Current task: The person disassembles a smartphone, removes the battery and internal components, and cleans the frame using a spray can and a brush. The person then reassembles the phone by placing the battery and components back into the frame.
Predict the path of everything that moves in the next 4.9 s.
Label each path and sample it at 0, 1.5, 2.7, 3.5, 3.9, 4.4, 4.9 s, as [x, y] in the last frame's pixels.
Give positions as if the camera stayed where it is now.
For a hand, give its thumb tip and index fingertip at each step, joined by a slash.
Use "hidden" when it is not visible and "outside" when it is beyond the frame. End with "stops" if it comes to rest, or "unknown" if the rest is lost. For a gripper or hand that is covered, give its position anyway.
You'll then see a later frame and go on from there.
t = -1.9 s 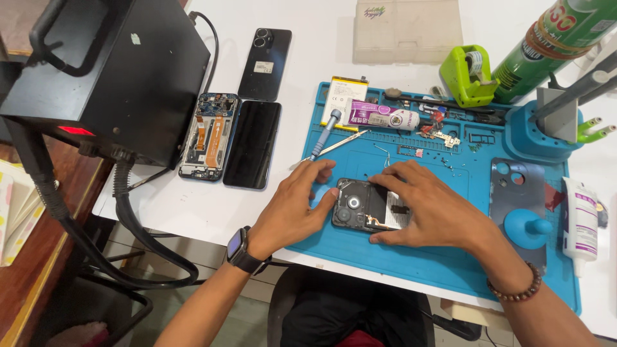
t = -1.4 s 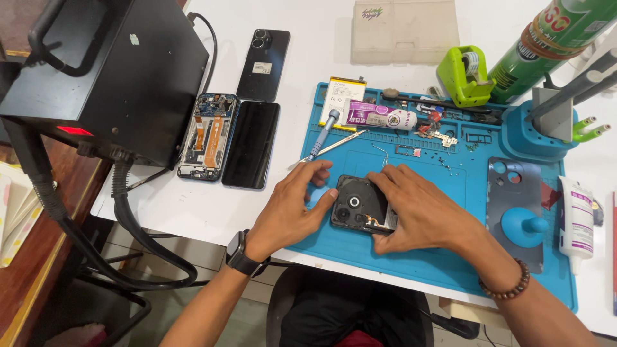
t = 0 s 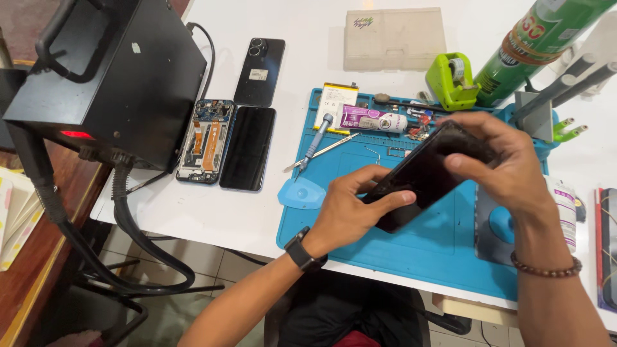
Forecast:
smartphone body with cracked black screen: [427, 176] [430, 187] [450, 182] [457, 174] [444, 176] [437, 179] [443, 184]
light blue plastic pry pick: [302, 194] hidden [438, 150] hidden hidden hidden hidden
left hand: [408, 200]/[402, 184] [367, 195]/[361, 176] [446, 161]/[441, 142] [444, 167]/[448, 151] [425, 164]/[426, 154] [385, 192]/[380, 191] [381, 190]/[376, 187]
right hand: [450, 163]/[448, 129] [453, 172]/[451, 157] [449, 175]/[451, 158] [445, 166]/[461, 152] [436, 167]/[454, 151] [445, 153]/[457, 146] [468, 158]/[480, 159]

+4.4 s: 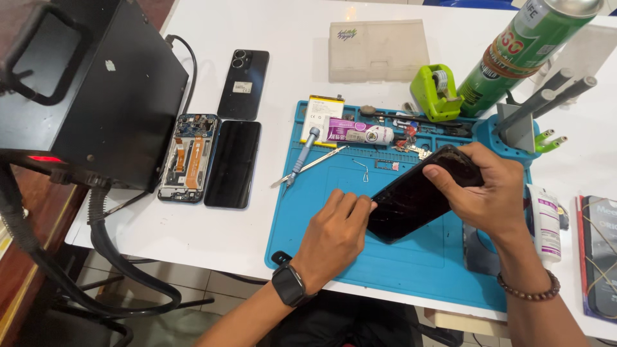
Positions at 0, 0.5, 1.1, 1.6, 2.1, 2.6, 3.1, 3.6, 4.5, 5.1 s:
smartphone body with cracked black screen: [422, 195] [429, 198] [435, 205] [437, 208] [403, 212] [412, 219] [400, 207] [407, 202] [415, 207] [413, 211]
dark phone housing frame: hidden hidden hidden hidden [403, 207] [414, 218] [401, 206] [407, 198] [416, 201] [414, 207]
light blue plastic pry pick: hidden hidden hidden hidden [337, 215] [405, 231] [402, 233] [389, 211] [383, 210] [388, 212]
left hand: [371, 209]/[365, 209] [367, 207]/[362, 204] [366, 203]/[364, 205] [365, 207]/[361, 210] [338, 220]/[337, 203] [381, 237]/[390, 219] [387, 229]/[398, 221] [381, 209]/[390, 201] [367, 206]/[380, 194] [368, 215]/[382, 199]
right hand: [429, 169]/[440, 161] [452, 172]/[464, 172] [467, 182]/[479, 183] [473, 184]/[484, 188] [426, 230]/[437, 214] [428, 253]/[406, 183] [419, 216]/[368, 182] [439, 205]/[379, 182] [458, 202]/[388, 192] [450, 206]/[384, 192]

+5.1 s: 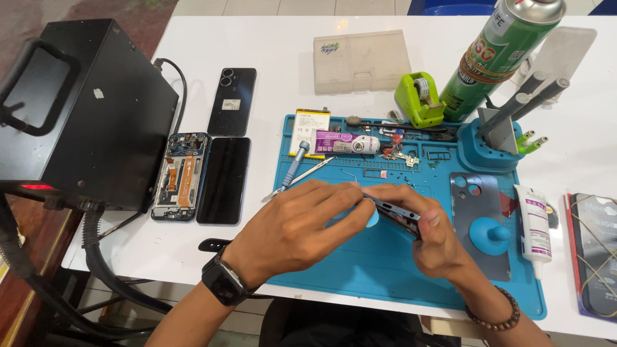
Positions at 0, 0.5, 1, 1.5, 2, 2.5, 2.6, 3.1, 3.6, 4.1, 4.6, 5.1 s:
smartphone body with cracked black screen: [397, 216] [371, 240] [390, 223] [394, 213] [407, 208] [421, 215] [423, 212] [424, 215] [417, 217] [417, 216] [426, 209] [416, 215]
dark phone housing frame: [397, 211] [373, 239] [391, 219] [394, 210] [407, 202] [425, 199] [427, 195] [429, 198] [421, 200] [423, 201] [434, 191] [417, 208]
light blue plastic pry pick: [371, 218] [368, 222] [364, 227] [362, 225] [374, 209] [380, 200] [383, 197] [375, 192] [387, 190] [374, 196] [391, 187] [371, 208]
left hand: [352, 222]/[364, 206] [340, 204]/[351, 187] [353, 225]/[363, 209] [363, 217]/[369, 211] [372, 203]/[384, 198] [386, 201]/[389, 189] [391, 201]/[392, 189] [388, 202]/[387, 185] [371, 206]/[389, 192] [386, 202]/[388, 189] [398, 198]/[389, 186] [378, 212]/[377, 197]
right hand: [432, 209]/[371, 198] [403, 250]/[360, 215] [430, 222]/[372, 203] [425, 215]/[375, 191] [441, 210]/[390, 187] [480, 199]/[405, 188] [484, 196]/[409, 187] [487, 198]/[409, 204] [469, 204]/[400, 202] [471, 201]/[402, 194] [487, 197]/[414, 189] [464, 209]/[398, 203]

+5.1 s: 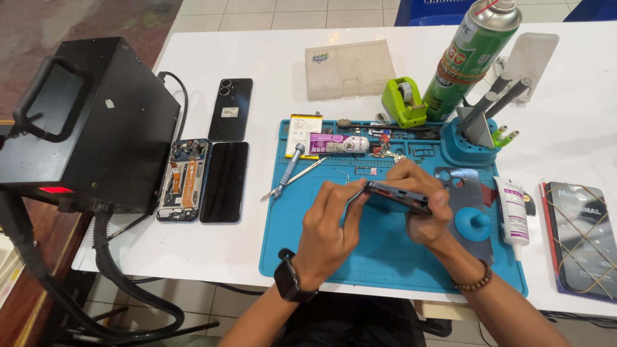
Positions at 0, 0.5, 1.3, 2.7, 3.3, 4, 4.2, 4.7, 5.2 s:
smartphone body with cracked black screen: [397, 200] [405, 223] [415, 217] [432, 203] [437, 196] [437, 200] [439, 219] [438, 239] [405, 249]
dark phone housing frame: [398, 194] [407, 219] [416, 206] [430, 184] [436, 175] [437, 181] [442, 206] [440, 230] [408, 244]
light blue plastic pry pick: [357, 195] [363, 202] [371, 214] [376, 187] [376, 179] [369, 180] [370, 198] [344, 185] [310, 138]
left hand: [363, 199]/[362, 184] [405, 249]/[409, 238] [365, 220]/[368, 204] [358, 194]/[371, 184] [372, 187]/[374, 176] [377, 183]/[371, 178] [373, 204]/[371, 196] [354, 188]/[351, 171] [316, 141]/[301, 121]
right hand: [438, 191]/[382, 190] [421, 240]/[415, 227] [459, 205]/[436, 213] [487, 172]/[457, 193] [498, 160]/[466, 181] [511, 168]/[480, 195] [516, 206]/[480, 220] [515, 238]/[471, 244] [456, 281]/[435, 274]

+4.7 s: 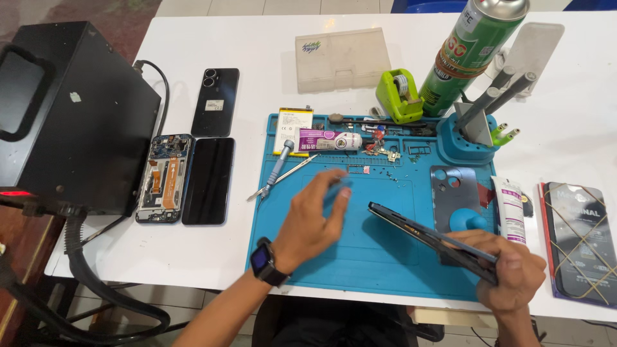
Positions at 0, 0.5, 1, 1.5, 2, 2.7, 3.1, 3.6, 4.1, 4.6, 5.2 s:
smartphone body with cracked black screen: [434, 246] [399, 257] [382, 250] [368, 233] [364, 226] [359, 215] [368, 230] [360, 225] [363, 223] [344, 210] [341, 210]
dark phone housing frame: [436, 236] [402, 252] [387, 246] [378, 230] [379, 222] [377, 215] [383, 231] [380, 228] [383, 230] [371, 209] [362, 204]
light blue plastic pry pick: [336, 189] [302, 138] [303, 168] stops
left hand: [346, 194]/[343, 175] [307, 142]/[292, 121] [371, 260]/[350, 217] [377, 243]/[356, 201] [375, 239]/[347, 194] [377, 238]/[350, 189] [376, 249]/[363, 194] [373, 247]/[359, 194] [375, 248]/[362, 191] [349, 227]/[340, 180] [341, 228]/[335, 182]
right hand: [514, 247]/[467, 251] [452, 294]/[431, 283] [422, 293]/[412, 288] [407, 288]/[397, 265] [403, 274]/[394, 266] [394, 267]/[383, 254] [375, 220]/[364, 154] [381, 200]/[361, 166] [385, 177]/[364, 160] [380, 161]/[359, 155] [376, 158]/[368, 155]

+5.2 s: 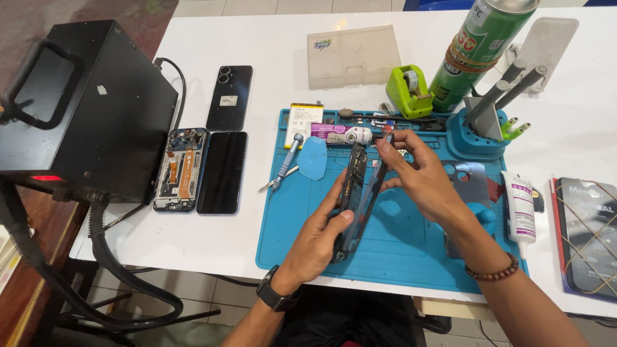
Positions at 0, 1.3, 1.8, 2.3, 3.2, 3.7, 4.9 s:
smartphone body with cracked black screen: [350, 198] [346, 211] [350, 210] [295, 202] [294, 227] [286, 217] [286, 217]
dark phone housing frame: [371, 193] [367, 204] [377, 207] [394, 199] [380, 188] [381, 186] [440, 146]
left hand: [349, 215]/[345, 171] [341, 206]/[360, 177] [337, 208]/[354, 179] [283, 206]/[288, 174] [293, 225]/[276, 199] [345, 187]/[354, 176] [394, 204]/[391, 194]
right hand: [385, 147]/[378, 145] [365, 184]/[369, 172] [371, 185]/[382, 164] [392, 176]/[397, 136] [389, 171]/[404, 144] [389, 185]/[400, 145] [495, 115]/[490, 101]

